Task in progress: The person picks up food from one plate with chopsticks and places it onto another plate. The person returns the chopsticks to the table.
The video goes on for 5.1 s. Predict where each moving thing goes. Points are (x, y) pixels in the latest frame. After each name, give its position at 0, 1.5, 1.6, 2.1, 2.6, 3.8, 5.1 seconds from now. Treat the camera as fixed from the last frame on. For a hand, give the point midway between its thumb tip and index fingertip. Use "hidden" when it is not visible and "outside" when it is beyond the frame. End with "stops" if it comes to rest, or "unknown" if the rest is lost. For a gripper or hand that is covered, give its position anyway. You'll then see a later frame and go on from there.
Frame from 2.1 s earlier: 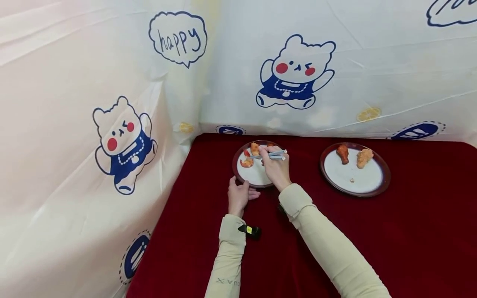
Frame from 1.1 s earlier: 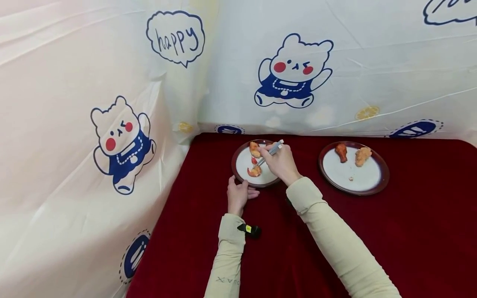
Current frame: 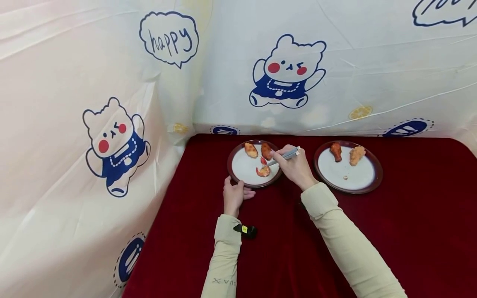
pair of pale blue chopsticks: (281, 158) (306, 159) (308, 159) (318, 159) (334, 158) (367, 168) (362, 168)
red-tailed shrimp: (263, 171) (275, 161) (278, 161) (287, 158) (303, 156) (334, 168) (334, 172)
right hand: (264, 156) (286, 157) (289, 156) (299, 155) (317, 153) (346, 161) (343, 161)

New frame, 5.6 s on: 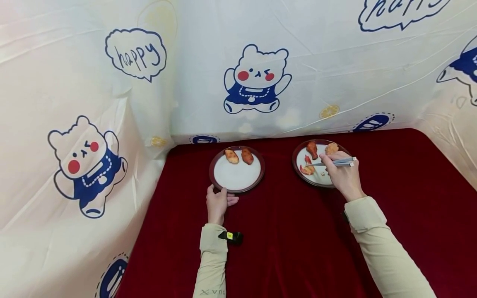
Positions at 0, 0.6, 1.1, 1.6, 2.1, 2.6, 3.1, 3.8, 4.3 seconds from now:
pair of pale blue chopsticks: (332, 163) (335, 159) (335, 156) (311, 156) (277, 158) (256, 161) (250, 160) (244, 158) (243, 157)
right hand: (315, 157) (317, 153) (316, 150) (295, 151) (259, 154) (238, 160) (232, 159) (228, 158) (229, 155)

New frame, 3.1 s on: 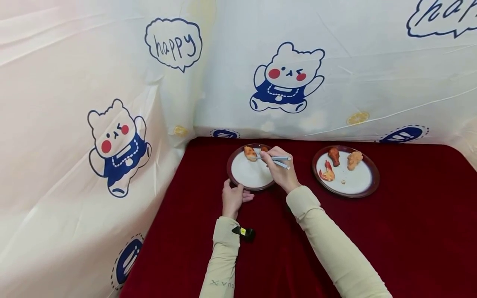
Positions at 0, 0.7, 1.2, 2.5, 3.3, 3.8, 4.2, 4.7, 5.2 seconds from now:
pair of pale blue chopsticks: (273, 160) (266, 157) (265, 155) (287, 156) (291, 158) (294, 158) (298, 157) (303, 158) (312, 158)
light golden chicken wing: (250, 154) (251, 153) (251, 151) (261, 155) (262, 156) (263, 153) (264, 151) (267, 150) (272, 148)
right hand: (255, 157) (250, 155) (251, 153) (276, 147) (281, 150) (284, 148) (288, 148) (294, 148) (302, 147)

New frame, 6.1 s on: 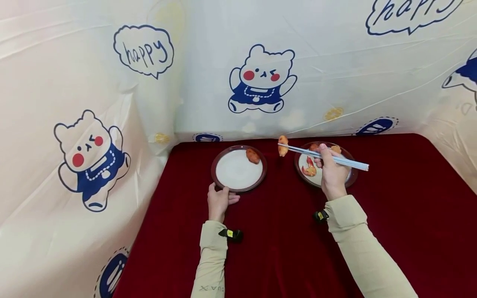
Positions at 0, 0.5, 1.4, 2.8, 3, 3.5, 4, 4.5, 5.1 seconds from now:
pair of pale blue chopsticks: (323, 156) (340, 162) (370, 175) (366, 178) (367, 179) (369, 177) (363, 176) (358, 175) (358, 176)
light golden chicken wing: (282, 146) (299, 149) (327, 161) (325, 168) stops
right hand: (313, 145) (332, 150) (363, 163) (355, 165) (356, 165) (358, 164) (348, 166) (343, 168) (343, 169)

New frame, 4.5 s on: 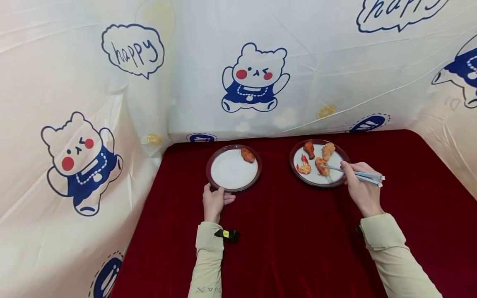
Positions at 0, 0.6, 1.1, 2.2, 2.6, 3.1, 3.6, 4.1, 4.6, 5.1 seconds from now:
pair of pale blue chopsticks: (352, 172) (351, 173) (339, 169) (278, 160) (275, 156) (274, 152) (273, 151) (267, 149) (258, 150) (249, 156)
dark brown chicken wing: (247, 155) (247, 155) (247, 155) (247, 155) (247, 155) (247, 155) (245, 156) (244, 165) (242, 168) (239, 167)
right hand: (336, 166) (336, 167) (323, 162) (264, 154) (265, 149) (265, 145) (266, 143) (258, 141) (244, 145) (229, 158)

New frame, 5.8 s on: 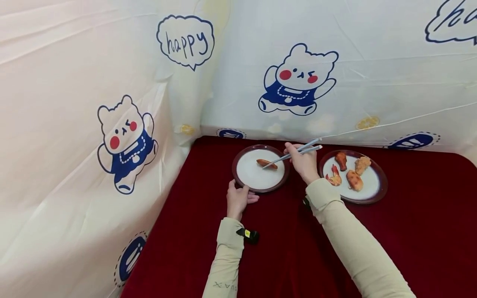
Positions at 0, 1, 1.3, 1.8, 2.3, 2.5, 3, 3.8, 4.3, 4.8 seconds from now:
pair of pale blue chopsticks: (293, 154) (305, 164) (306, 168) (308, 170) (311, 169) (313, 169) (324, 169) (354, 170) (381, 174) (406, 183)
dark brown chicken wing: (267, 165) (271, 170) (271, 170) (272, 170) (275, 168) (277, 166) (284, 163) (309, 161) (333, 163) (355, 168)
right hand: (278, 146) (299, 154) (302, 159) (304, 160) (307, 159) (311, 159) (320, 158) (350, 159) (378, 162) (406, 169)

